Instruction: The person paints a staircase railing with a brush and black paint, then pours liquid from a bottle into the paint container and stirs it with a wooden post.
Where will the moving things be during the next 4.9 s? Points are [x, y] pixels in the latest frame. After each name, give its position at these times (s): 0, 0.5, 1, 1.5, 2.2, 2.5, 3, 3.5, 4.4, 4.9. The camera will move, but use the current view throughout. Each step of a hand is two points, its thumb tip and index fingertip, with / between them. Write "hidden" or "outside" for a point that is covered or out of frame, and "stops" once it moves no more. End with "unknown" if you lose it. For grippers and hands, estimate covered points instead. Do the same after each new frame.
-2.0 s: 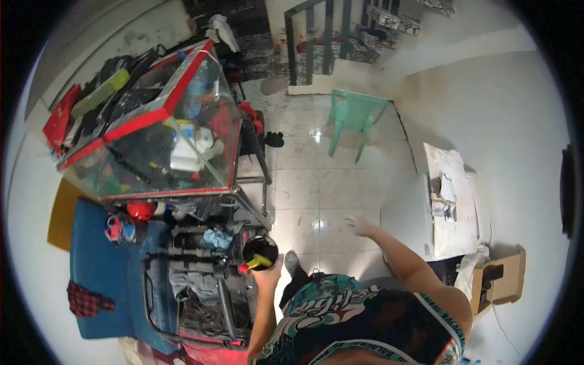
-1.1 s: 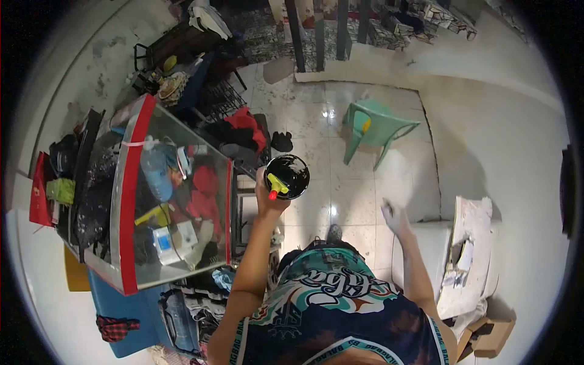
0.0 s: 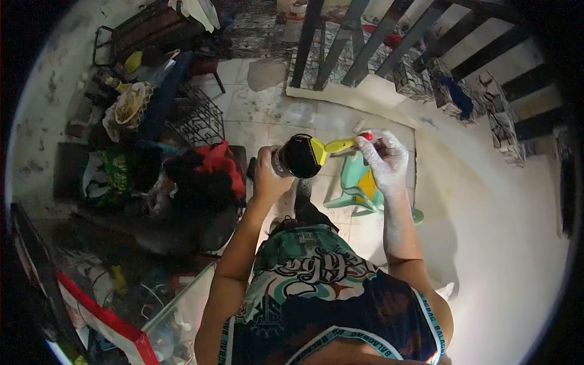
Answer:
black paint container: [297, 157] [311, 79] [295, 41] [303, 12] [329, 1] outside outside outside outside outside
yellow paintbrush with red tip: [327, 149] [329, 63] [297, 22] outside outside outside outside outside outside outside
left hand: [293, 166]/[279, 150] [307, 89]/[296, 75] [292, 47]/[282, 36] [300, 20]/[293, 10] [326, 6]/outside [320, 2]/outside outside outside [334, 2]/outside [337, 2]/outside
right hand: [358, 142]/[360, 138] [351, 53]/[347, 53] [300, 22]/[303, 22] outside outside outside outside outside outside outside

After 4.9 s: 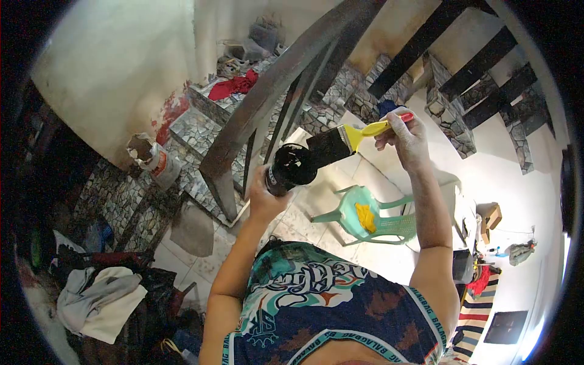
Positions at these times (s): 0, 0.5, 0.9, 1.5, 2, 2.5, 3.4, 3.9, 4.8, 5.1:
black paint container: [291, 169] [284, 162] [287, 161] [264, 161] [227, 209] [191, 228] [170, 238] [158, 241] [134, 246] [137, 252]
yellow paintbrush with red tip: [356, 136] [350, 136] [359, 130] [340, 112] [298, 57] [265, 55] [296, 24] [186, 169] [222, 119] [186, 164]
left hand: [293, 188]/[276, 166] [294, 181]/[276, 163] [294, 180]/[276, 162] [277, 176]/[254, 160] [232, 219]/[218, 206] [206, 237]/[191, 230] [185, 244]/[164, 239] [181, 241]/[163, 243] [151, 255]/[141, 246] [154, 263]/[145, 254]
right hand: [389, 115]/[385, 120] [383, 113]/[379, 121] [391, 110]/[384, 116] [374, 92]/[368, 97] [316, 30]/[320, 38] [270, 54]/[280, 50] [295, 14]/[302, 14] [197, 187]/[200, 179] [223, 102]/[236, 105] [189, 148]/[197, 145]

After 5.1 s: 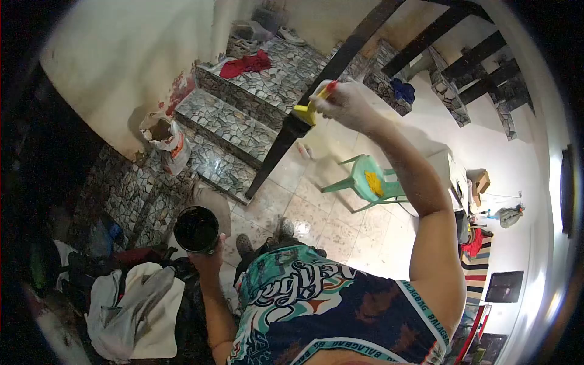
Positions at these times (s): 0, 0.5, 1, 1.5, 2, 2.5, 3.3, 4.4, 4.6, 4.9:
black paint container: [196, 230] [196, 233] [200, 227] [202, 225] [197, 227] [198, 226] [219, 210] [215, 208] [203, 210] [208, 208]
yellow paintbrush with red tip: [306, 113] [326, 89] [308, 109] [313, 103] [295, 133] [380, 29] [386, 23] [406, 15] [387, 23] [339, 104]
left hand: [221, 238]/[208, 230] [206, 244]/[200, 235] [223, 234]/[200, 223] [224, 233]/[202, 220] [219, 234]/[200, 225] [222, 234]/[209, 229] [249, 207]/[229, 207] [242, 207]/[221, 208] [233, 215]/[216, 211] [235, 210]/[214, 207]
right hand: [316, 98]/[319, 97] [332, 84]/[335, 85] [314, 106]/[319, 102] [317, 98]/[321, 96] [303, 149]/[309, 143] [380, 23]/[384, 24] [390, 11]/[391, 14] [406, 5]/[405, 7] [388, 24]/[387, 25] [346, 116]/[345, 111]

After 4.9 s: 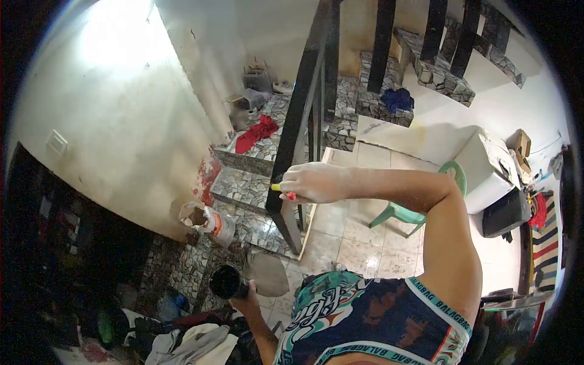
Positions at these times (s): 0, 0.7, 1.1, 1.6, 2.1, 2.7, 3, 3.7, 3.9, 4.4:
black paint container: [228, 283] [220, 292] [215, 287] [223, 285] [247, 287] [231, 275] [237, 278] [253, 282] [251, 285] [259, 293]
yellow paintbrush with red tip: [277, 188] [285, 169] [279, 213] [316, 72] [310, 17] [302, 67] [324, 13] [313, 30] [322, 3] outside
left hand: [250, 282]/[234, 281] [240, 293]/[227, 291] [235, 289]/[220, 288] [248, 282]/[237, 284] [268, 277]/[254, 283] [253, 269]/[235, 273] [257, 266]/[241, 275] [280, 251]/[265, 261] [278, 250]/[264, 261] [280, 259]/[267, 268]
right hand: [287, 196]/[288, 190] [299, 190]/[298, 186] [291, 219]/[291, 210] [313, 58]/[321, 60] [307, 20]/[310, 17] [298, 55]/[305, 54] [318, 2]/[325, 4] [309, 21]/[310, 20] outside outside

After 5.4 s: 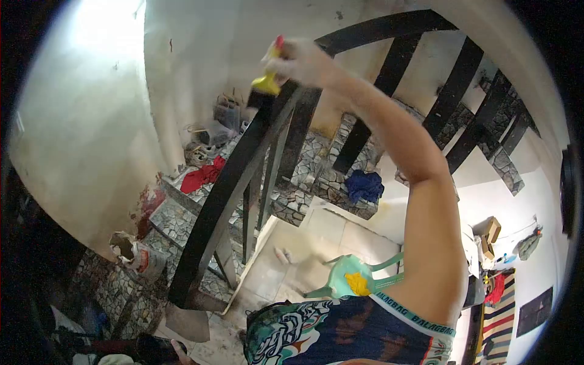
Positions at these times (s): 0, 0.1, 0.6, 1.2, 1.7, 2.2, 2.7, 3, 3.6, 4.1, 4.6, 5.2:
black paint container: [157, 349] [158, 351] [167, 363] [162, 360] [163, 364] [162, 363] [159, 360] [152, 351] [154, 364] outside outside outside
yellow paintbrush with red tip: [266, 83] [294, 59] [300, 54] [283, 92] [326, 25] [315, 37] [278, 68] [222, 167] [282, 82] [193, 245] [200, 233] [217, 221]
left hand: [179, 330]/[168, 330] [180, 330]/[169, 330] [185, 338]/[174, 339] [184, 340]/[174, 340] [183, 339]/[173, 339] [181, 337]/[172, 336] [176, 339]/[167, 338] [170, 337]/[162, 335] [174, 361]/[165, 355] outside/[163, 357] outside outside
right hand: [266, 63]/[269, 62] [291, 41]/[296, 45] [298, 46]/[302, 42] [290, 76]/[290, 77] [323, 16]/[327, 14] [312, 28]/[315, 25] [273, 72]/[275, 66] [225, 169]/[226, 160] [278, 79]/[284, 75] [199, 240]/[198, 233] [216, 237]/[210, 234] [227, 213]/[227, 209]

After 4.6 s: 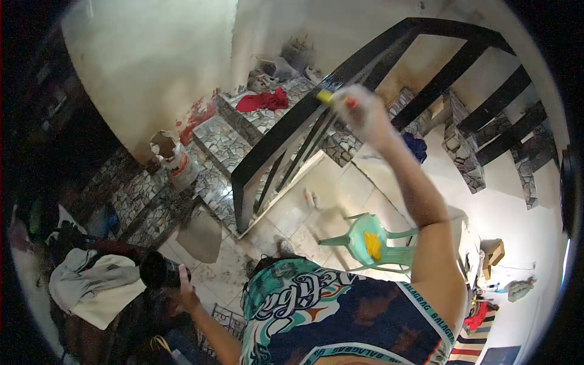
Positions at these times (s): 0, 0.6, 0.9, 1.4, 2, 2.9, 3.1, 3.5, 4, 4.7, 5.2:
black paint container: [161, 273] [159, 285] [159, 286] [152, 279] [181, 271] [182, 250] [176, 244] [165, 259] [160, 259] [175, 270] [271, 266]
yellow paintbrush with red tip: [328, 98] [337, 97] [301, 150] [376, 72] [429, 20] [364, 58] [341, 92] [393, 43] [309, 125] [291, 205] [385, 224]
left hand: [183, 269]/[171, 268] [178, 279]/[168, 280] [178, 280]/[167, 281] [184, 255]/[170, 255] [209, 234]/[192, 234] [214, 239]/[199, 240] [203, 237]/[189, 237] [196, 254]/[184, 252] [185, 259]/[178, 257] [197, 268]/[176, 265] [294, 268]/[279, 268]
right hand: [340, 105]/[337, 100] [350, 93]/[348, 92] [319, 150]/[317, 148] [391, 63]/[389, 65] [433, 18]/[433, 18] [376, 65]/[375, 59] [349, 109]/[350, 102] [403, 36]/[403, 35] [311, 159]/[303, 144] [301, 231]/[293, 216] [398, 224]/[393, 223]

